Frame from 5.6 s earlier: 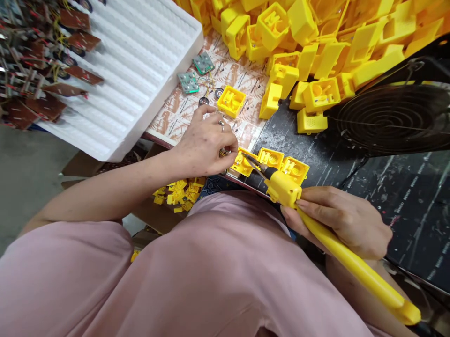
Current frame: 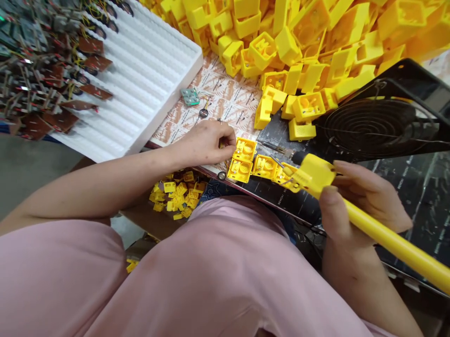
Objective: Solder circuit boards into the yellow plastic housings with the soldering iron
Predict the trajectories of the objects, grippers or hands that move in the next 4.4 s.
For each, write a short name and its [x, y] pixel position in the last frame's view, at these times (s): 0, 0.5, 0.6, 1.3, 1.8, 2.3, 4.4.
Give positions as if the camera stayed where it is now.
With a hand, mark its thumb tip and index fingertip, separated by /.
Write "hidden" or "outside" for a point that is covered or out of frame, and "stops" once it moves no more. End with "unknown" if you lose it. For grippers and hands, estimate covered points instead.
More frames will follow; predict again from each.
yellow soldering iron: [345, 206] [310, 210] [306, 209] [326, 211] [321, 216] [316, 214] [304, 164]
left hand: [228, 147]/[228, 149] [233, 138]/[231, 140] [234, 138]/[232, 140] [234, 141]/[232, 142] [232, 147]/[230, 150] [232, 147]/[230, 150] [207, 143]/[219, 115]
right hand: [314, 185]/[342, 157] [278, 182]/[286, 188] [277, 181]/[282, 188] [285, 186]/[299, 179] [283, 196]/[292, 193] [278, 194]/[283, 197] [268, 183]/[278, 172]

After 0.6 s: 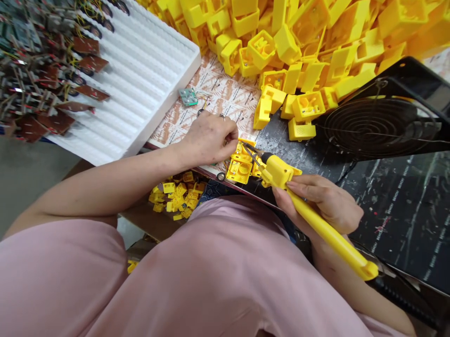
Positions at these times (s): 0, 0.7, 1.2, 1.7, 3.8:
yellow soldering iron: [307, 211] [326, 213] [322, 218] [316, 215] [304, 164]
left hand: [233, 138]/[231, 141] [233, 141]/[232, 142] [231, 148]/[229, 150] [231, 147]/[229, 150] [206, 143]/[218, 115]
right hand: [277, 182]/[282, 189] [285, 188]/[299, 180] [283, 198]/[292, 195] [277, 196]/[284, 198] [268, 184]/[278, 172]

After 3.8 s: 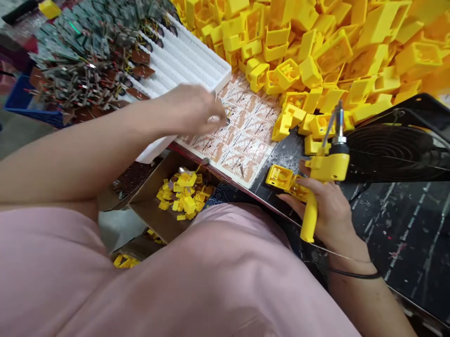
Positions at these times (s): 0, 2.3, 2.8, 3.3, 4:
yellow soldering iron: [320, 178] [359, 263] [349, 254] [365, 252] [364, 254]
yellow plastic housing: [280, 177] [271, 172] stops
yellow plastic housing: [301, 190] [293, 186] stops
left hand: [227, 148]/[241, 125] [257, 167]/[253, 169] [261, 156]/[262, 155] [259, 158]/[259, 161] [261, 158]/[261, 161]
right hand: [281, 193]/[293, 183] [328, 236]/[323, 233] [311, 230]/[327, 212] [325, 230]/[345, 210] [318, 229]/[337, 214]

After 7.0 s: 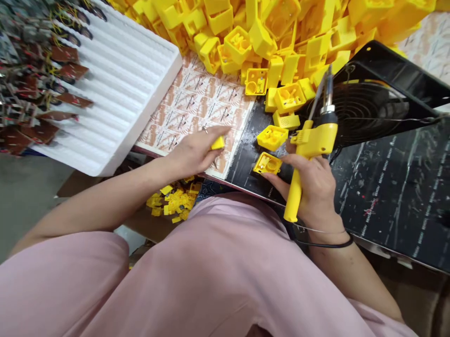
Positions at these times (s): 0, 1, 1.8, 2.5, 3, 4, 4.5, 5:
yellow soldering iron: [308, 150] [275, 142] [285, 152] [294, 161] [297, 161] [250, 155] hidden hidden
yellow plastic housing: [267, 165] [255, 161] stops
yellow plastic housing: [272, 138] [261, 168] [267, 171] [271, 173] [274, 171] stops
yellow plastic housing: [218, 143] [215, 143] [235, 156] stops
green circuit board with wires: hidden hidden hidden hidden outside [224, 107] stops
left hand: [219, 146]/[234, 128] [214, 152]/[224, 131] [92, 89]/[91, 47] [55, 51]/[66, 41] outside [189, 155]/[198, 162] [201, 146]/[198, 141] [208, 150]/[211, 155]
right hand: [271, 168]/[278, 159] [243, 182]/[249, 153] unknown

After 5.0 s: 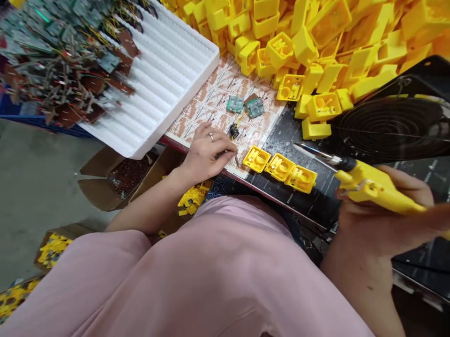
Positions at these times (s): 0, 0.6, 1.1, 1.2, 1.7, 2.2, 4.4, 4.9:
yellow soldering iron: hidden [340, 228] [333, 237] [334, 238] [339, 243] [363, 213] hidden [323, 171]
green circuit board with wires: hidden [236, 152] [234, 156] [235, 156] [232, 159] [230, 163] stops
left hand: [233, 148]/[233, 153] [246, 148]/[244, 152] [243, 158]/[240, 161] [243, 158]/[240, 161] [244, 160]/[240, 161] [239, 154]/[236, 152] [248, 142]/[239, 151] [253, 109]/[250, 104]

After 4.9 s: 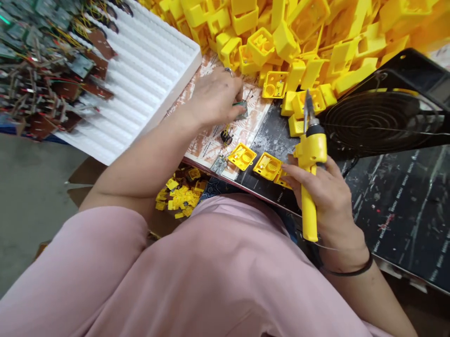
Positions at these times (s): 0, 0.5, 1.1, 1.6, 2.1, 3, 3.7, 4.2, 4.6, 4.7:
yellow soldering iron: [310, 168] [295, 154] [323, 188] hidden hidden [352, 231] [342, 240] [340, 244] [360, 228] [363, 226]
yellow plastic housing: [267, 167] [257, 165] stops
left hand: [241, 108]/[238, 103] [228, 153]/[231, 166] [253, 150]/[246, 141] [244, 149]/[243, 155] [247, 149]/[244, 154] [248, 150]/[244, 154] [245, 158]/[242, 164] stops
right hand: [285, 175]/[279, 166] [262, 177]/[265, 163] [289, 183]/[286, 185] unknown

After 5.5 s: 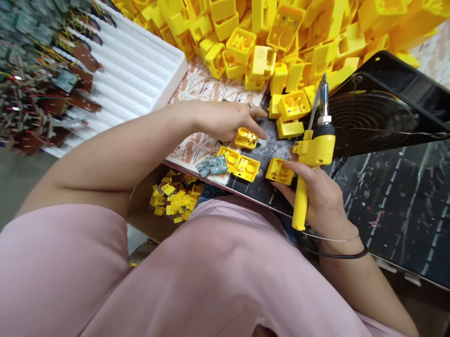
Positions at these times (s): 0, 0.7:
yellow soldering iron: [311, 159] [310, 145]
yellow plastic housing: [280, 171] [278, 161]
left hand: [237, 133]/[258, 138] [230, 136]/[257, 151]
right hand: [278, 180]/[282, 162] [271, 173]/[279, 149]

